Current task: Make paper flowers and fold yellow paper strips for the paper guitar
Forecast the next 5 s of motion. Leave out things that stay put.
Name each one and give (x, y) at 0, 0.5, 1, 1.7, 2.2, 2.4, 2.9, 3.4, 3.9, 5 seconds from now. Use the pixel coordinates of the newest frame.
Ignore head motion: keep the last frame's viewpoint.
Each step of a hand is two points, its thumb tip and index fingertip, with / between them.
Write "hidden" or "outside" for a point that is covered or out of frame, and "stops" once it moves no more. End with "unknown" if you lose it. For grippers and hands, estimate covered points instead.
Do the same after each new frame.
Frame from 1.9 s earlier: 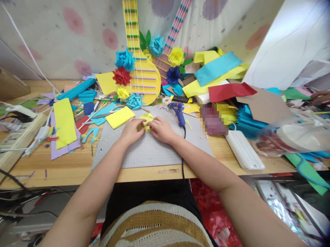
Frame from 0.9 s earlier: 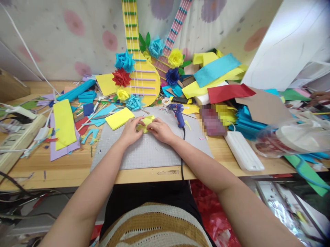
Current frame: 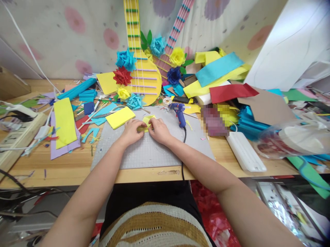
left hand: (142, 132)/(146, 128) (146, 129)/(146, 130) (146, 130)/(146, 128) (146, 130)/(147, 128) (138, 131)/(146, 127) (140, 128)/(145, 127) (145, 131)/(150, 128) (147, 130)/(151, 125) (147, 131)/(150, 124) (150, 130)/(148, 129)

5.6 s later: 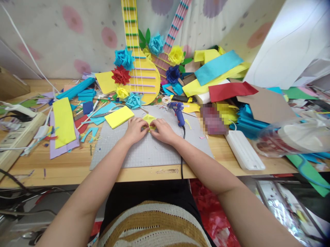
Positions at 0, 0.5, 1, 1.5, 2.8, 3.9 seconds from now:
left hand: (148, 128)/(147, 129) (148, 130)/(147, 128) (141, 127)/(147, 128) (151, 133)/(147, 128) (135, 125)/(140, 117) (131, 123)/(133, 121)
right hand: (151, 130)/(151, 128) (152, 132)/(150, 127) (153, 132)/(151, 127) (154, 126)/(150, 127) (177, 132)/(171, 135) (229, 132)/(221, 131)

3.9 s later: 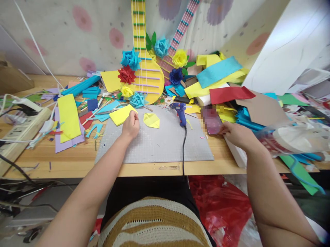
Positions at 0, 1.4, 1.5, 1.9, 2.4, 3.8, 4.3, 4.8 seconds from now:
left hand: (136, 121)/(138, 118) (141, 126)/(147, 116) (139, 125)/(145, 113) (143, 127)/(149, 113) (146, 127)/(151, 120) (148, 124)/(146, 117) (148, 125)/(148, 126) (151, 126)/(148, 126)
right hand: (228, 133)/(220, 131) (158, 125)/(153, 125) (158, 125)/(154, 125) (164, 126)/(159, 125) (160, 128)/(157, 126) (159, 124)/(158, 124) (160, 124)/(158, 124) (155, 126)/(158, 124)

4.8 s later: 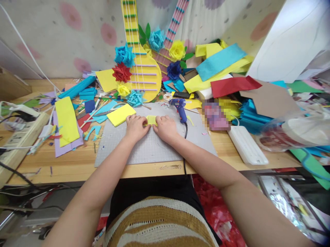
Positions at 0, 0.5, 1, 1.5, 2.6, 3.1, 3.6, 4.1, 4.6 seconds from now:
left hand: (150, 125)/(147, 125) (144, 125)/(147, 124) (145, 125)/(146, 125) (140, 122)/(142, 116) (156, 121)/(159, 120) (151, 114)/(155, 111) (143, 118)/(145, 116) (142, 129)/(147, 122) (144, 127)/(146, 122)
right hand: (154, 125)/(157, 122) (161, 125)/(158, 122) (161, 125)/(159, 122) (166, 123)/(162, 118) (169, 123)/(163, 113) (166, 121)/(163, 112) (154, 128)/(155, 123) (159, 122)/(156, 122) (158, 125)/(155, 126)

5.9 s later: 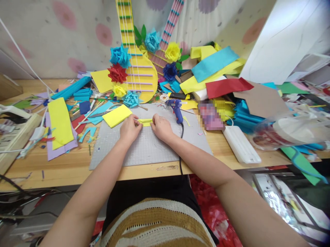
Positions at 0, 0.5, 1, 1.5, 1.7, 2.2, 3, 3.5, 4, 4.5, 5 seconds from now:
left hand: (140, 124)/(138, 120) (141, 124)/(142, 126) (145, 125)/(142, 126) (143, 124)/(141, 124) (141, 125)/(141, 124) (145, 124)/(142, 125) (136, 126)/(141, 126) (144, 121)/(141, 120) (142, 124)/(141, 123) (140, 127)/(142, 126) (145, 128)/(145, 122)

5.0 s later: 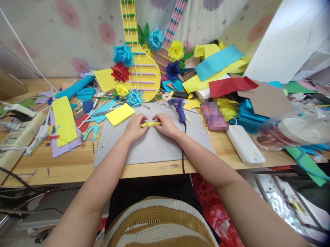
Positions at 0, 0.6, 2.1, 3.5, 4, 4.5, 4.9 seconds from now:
left hand: (148, 126)/(147, 121) (154, 124)/(150, 125) (153, 125)/(150, 126) (153, 120)/(152, 124) (155, 121)/(151, 123) (153, 123)/(146, 127) (150, 121)/(142, 129)
right hand: (155, 125)/(153, 121) (152, 119)/(153, 113) (148, 118)/(152, 121) (151, 112)/(155, 121) (155, 109)/(158, 116) (158, 108)/(160, 114) (158, 109)/(160, 115)

